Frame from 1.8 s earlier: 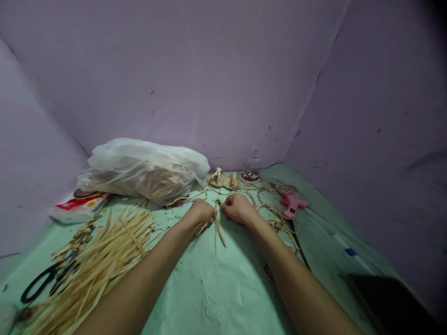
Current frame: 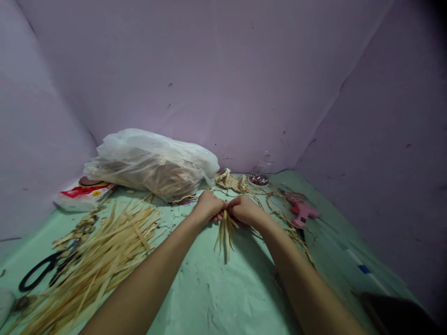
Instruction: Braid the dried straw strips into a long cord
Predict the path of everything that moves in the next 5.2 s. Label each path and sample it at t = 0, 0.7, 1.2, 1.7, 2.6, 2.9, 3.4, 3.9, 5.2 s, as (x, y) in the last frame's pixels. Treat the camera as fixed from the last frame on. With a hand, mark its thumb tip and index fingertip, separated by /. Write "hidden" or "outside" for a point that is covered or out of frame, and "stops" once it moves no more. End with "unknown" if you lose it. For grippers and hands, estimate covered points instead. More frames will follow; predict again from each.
left hand: (227, 206)/(225, 212) (222, 206)/(220, 208) (223, 210)/(221, 213) (224, 209)/(223, 212) (225, 210)/(225, 215) (227, 212)/(224, 215) (220, 214)/(224, 212) (227, 209)/(226, 213) (224, 209)/(220, 208)

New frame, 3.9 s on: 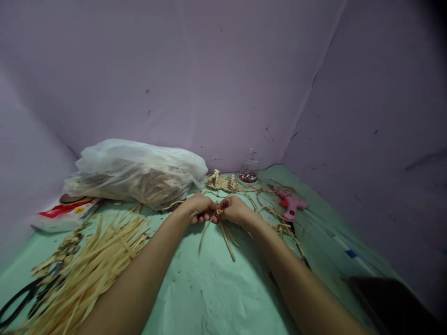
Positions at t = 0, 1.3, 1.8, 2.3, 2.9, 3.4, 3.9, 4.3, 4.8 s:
left hand: (217, 211)/(216, 215) (214, 212)/(210, 211) (216, 214)/(212, 214) (215, 215)/(213, 216) (213, 219)/(213, 219) (221, 220)/(218, 220) (219, 215)/(221, 214) stops
right hand: (219, 220)/(217, 217) (213, 220)/(210, 220) (231, 203)/(229, 204) (220, 213)/(221, 216) (219, 214)/(221, 217) (222, 216)/(221, 216) (221, 214)/(221, 217) (225, 217)/(223, 218) (224, 218)/(221, 218)

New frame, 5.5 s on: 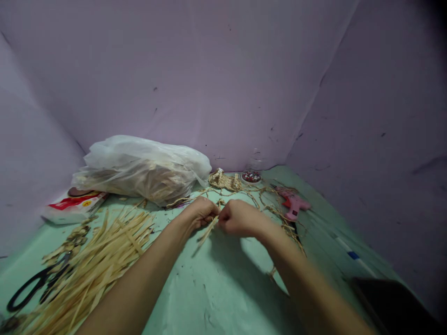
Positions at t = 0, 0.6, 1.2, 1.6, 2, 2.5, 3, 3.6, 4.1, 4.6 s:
left hand: (218, 215)/(214, 213) (219, 213)/(217, 213) (202, 208)/(198, 213) (124, 196)/(125, 198) (98, 227)/(106, 225) (124, 223)/(127, 224) (116, 250)/(141, 244) (116, 228)/(122, 229) (122, 247)/(131, 244) (150, 208)/(145, 208)

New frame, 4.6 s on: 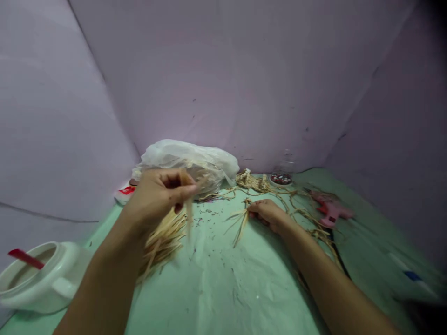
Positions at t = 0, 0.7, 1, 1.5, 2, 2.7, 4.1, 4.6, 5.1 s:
single dried straw strip: (189, 212) (267, 244) (267, 251) (259, 250) (270, 242) (274, 241) (273, 243) hidden hidden
left hand: (200, 193)/(195, 194) (252, 215)/(253, 214) (243, 208)/(244, 209) (246, 208)/(246, 207) (250, 206)/(250, 207) (248, 213)/(243, 214) unknown

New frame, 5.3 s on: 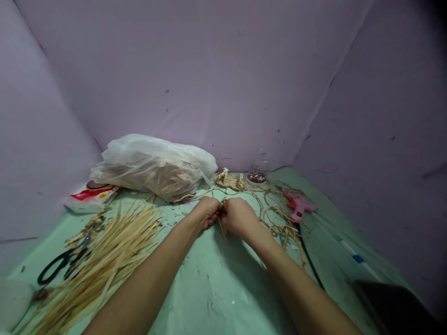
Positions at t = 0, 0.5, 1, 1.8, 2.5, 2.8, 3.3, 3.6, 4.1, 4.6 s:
right hand: (224, 218)/(224, 218) (230, 207)/(230, 209) (225, 211)/(229, 214) (226, 212)/(229, 213) (233, 213)/(229, 213) (224, 216)/(229, 215) (237, 202)/(236, 205) (227, 209)/(226, 211) (225, 213)/(227, 215) (225, 215)/(229, 213)

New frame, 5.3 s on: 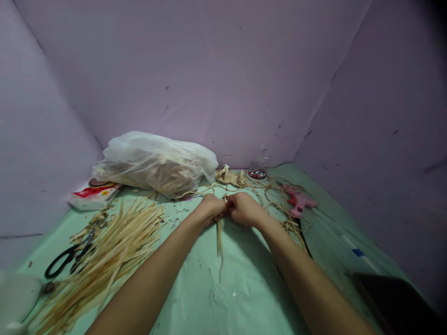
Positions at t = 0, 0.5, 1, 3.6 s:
right hand: (232, 213)/(227, 214) (228, 216)/(228, 213) (234, 197)/(234, 200) (234, 214)/(228, 215)

